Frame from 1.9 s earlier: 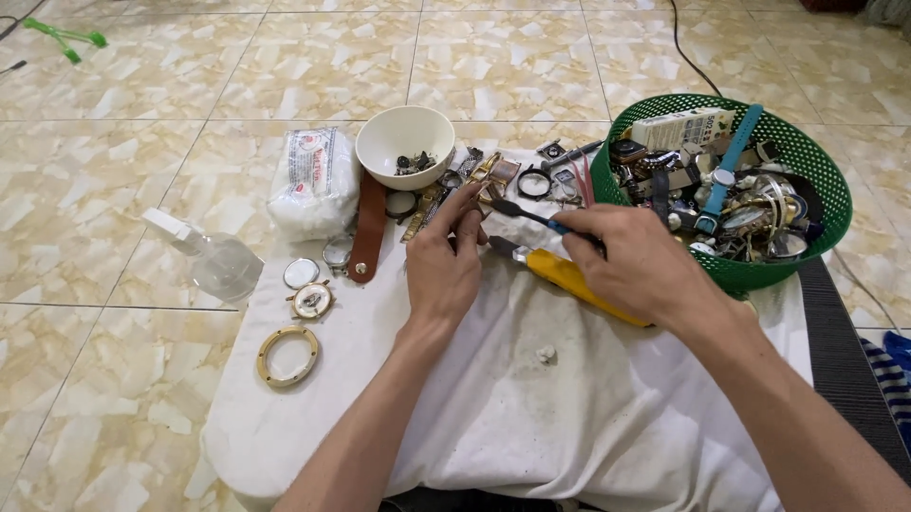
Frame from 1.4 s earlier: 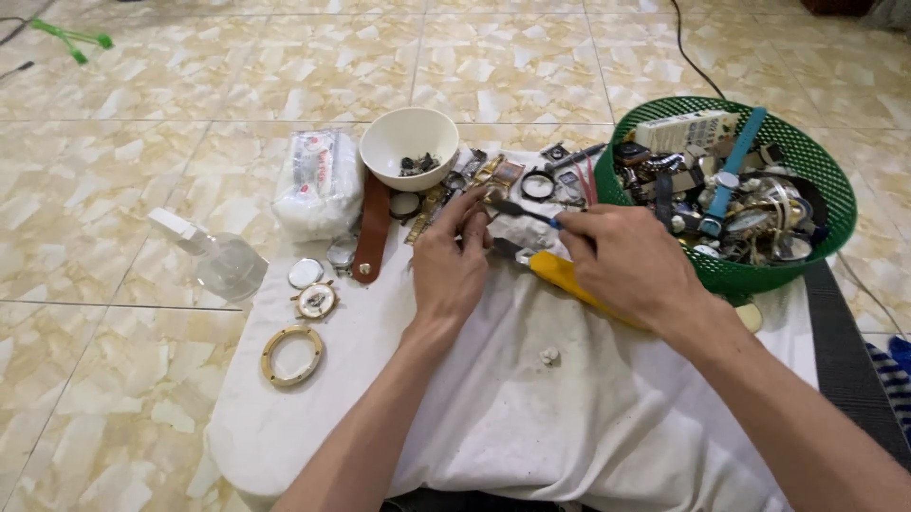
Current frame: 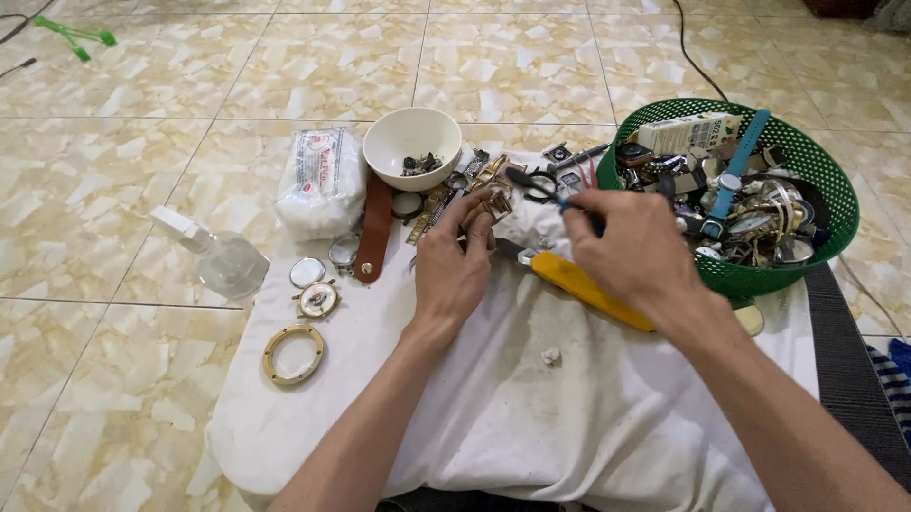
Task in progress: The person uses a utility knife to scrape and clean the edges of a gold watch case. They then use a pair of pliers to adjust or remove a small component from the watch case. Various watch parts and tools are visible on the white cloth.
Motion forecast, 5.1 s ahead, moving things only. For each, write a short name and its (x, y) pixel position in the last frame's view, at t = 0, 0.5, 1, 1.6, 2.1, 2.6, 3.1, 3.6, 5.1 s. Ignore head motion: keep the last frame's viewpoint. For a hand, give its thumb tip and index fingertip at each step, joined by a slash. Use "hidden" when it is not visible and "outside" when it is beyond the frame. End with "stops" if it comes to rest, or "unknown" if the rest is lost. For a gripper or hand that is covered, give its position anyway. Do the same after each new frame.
gold watch case: (494, 205) (484, 214) (479, 217) (470, 231) (466, 228) (465, 232) (463, 231) (462, 232) (490, 231)
left hand: (486, 216)/(494, 194) (489, 215)/(491, 210) (488, 216)/(492, 209) (500, 222)/(498, 227) (494, 222)/(493, 231) (494, 223)/(493, 235) (490, 221)/(488, 230) (487, 221)/(484, 234) (497, 226)/(492, 229)
right hand: (569, 220)/(560, 209) (575, 228)/(562, 218) (577, 209)/(566, 187) (541, 236)/(561, 252) (546, 232)/(558, 253) (544, 232)/(559, 256) (540, 231)/(557, 257) (543, 230)/(559, 256) (542, 229)/(565, 265)

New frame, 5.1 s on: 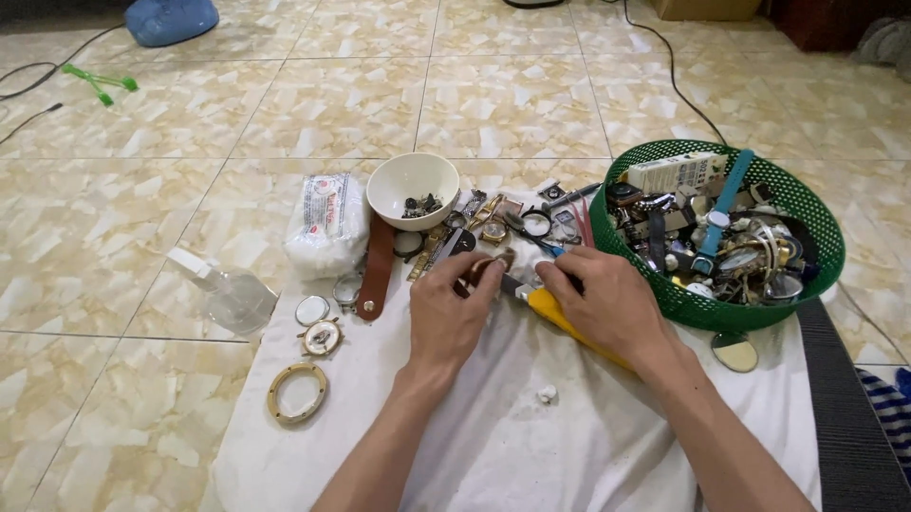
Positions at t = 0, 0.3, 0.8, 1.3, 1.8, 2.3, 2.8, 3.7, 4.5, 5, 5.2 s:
gold watch case: (491, 266) (491, 272) (497, 268) (486, 267) (465, 273) (472, 277) stops
left hand: (497, 261)/(493, 264) (498, 267)/(494, 258) (501, 274)/(499, 263) (477, 270)/(478, 253) (482, 266)/(482, 260) (495, 272)/(494, 261) (500, 274)/(498, 268) stops

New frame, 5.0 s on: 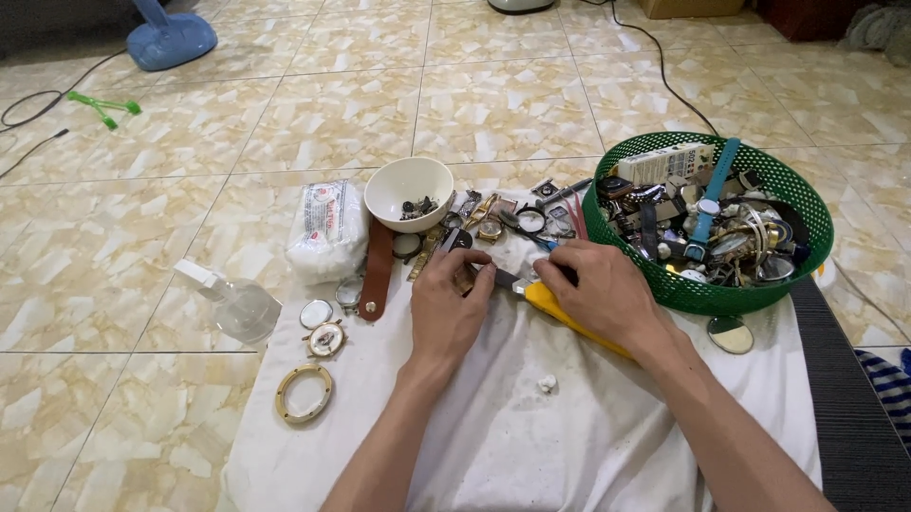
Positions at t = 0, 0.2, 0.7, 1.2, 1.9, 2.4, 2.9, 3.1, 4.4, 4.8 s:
blue and black toothbrush: (552, 246) (552, 247) (543, 244) (543, 244) (543, 244) (560, 263) (569, 259) (565, 270) (532, 312) (563, 275)
gold watch case: (465, 276) (465, 276) (464, 276) (452, 262) (461, 267) (482, 265) (464, 268) (464, 276) (441, 271) (439, 268)
yellow utility knife: (555, 309) (555, 309) (558, 302) (562, 334) (425, 430) stops
left hand: (492, 271)/(491, 264) (490, 271)/(491, 264) (490, 269)/(490, 263) (474, 246)/(462, 233) (485, 247)/(473, 229) (501, 270)/(499, 239) (479, 277)/(471, 242) (481, 287)/(470, 251) (446, 258)/(457, 245) (449, 259)/(453, 245)
right hand: (540, 264)/(554, 284) (539, 263)/(553, 284) (526, 290)/(542, 295) (508, 289)/(526, 278) (473, 294)/(485, 299) (553, 292)/(556, 273) (577, 285)/(575, 259) (574, 283)/(577, 265) (541, 315)/(549, 329) (568, 280)/(577, 293)

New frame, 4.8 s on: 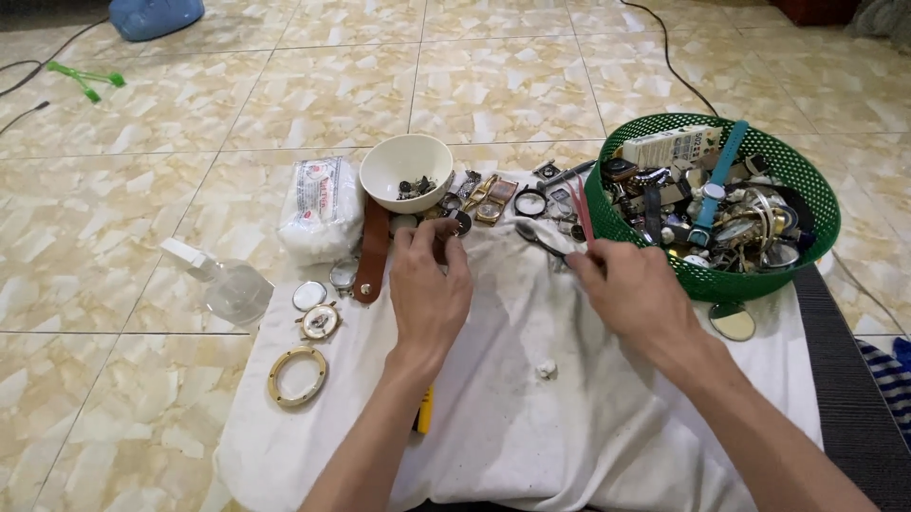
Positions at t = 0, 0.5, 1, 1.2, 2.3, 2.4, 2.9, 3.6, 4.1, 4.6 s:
blue and black toothbrush: (569, 260) (534, 290) (527, 294) (567, 249) (566, 257) (557, 272) (586, 257) (557, 244) (525, 271) (562, 236)
left hand: (452, 242)/(456, 228) (453, 240)/(457, 227) (463, 265)/(461, 230) (469, 285)/(464, 228) (463, 288)/(464, 233) (464, 284)/(466, 231) (471, 283)/(467, 232) (473, 282)/(468, 232) (461, 278)/(459, 224) (469, 229)/(478, 259)
right hand: (573, 266)/(582, 279) (543, 298)/(541, 302) (537, 306)/(518, 288) (568, 274)/(552, 254) (583, 279)/(564, 263) (585, 311)/(551, 275) (618, 291)/(587, 261) (555, 262)/(559, 239) (535, 288)/(527, 266) (569, 254)/(566, 242)

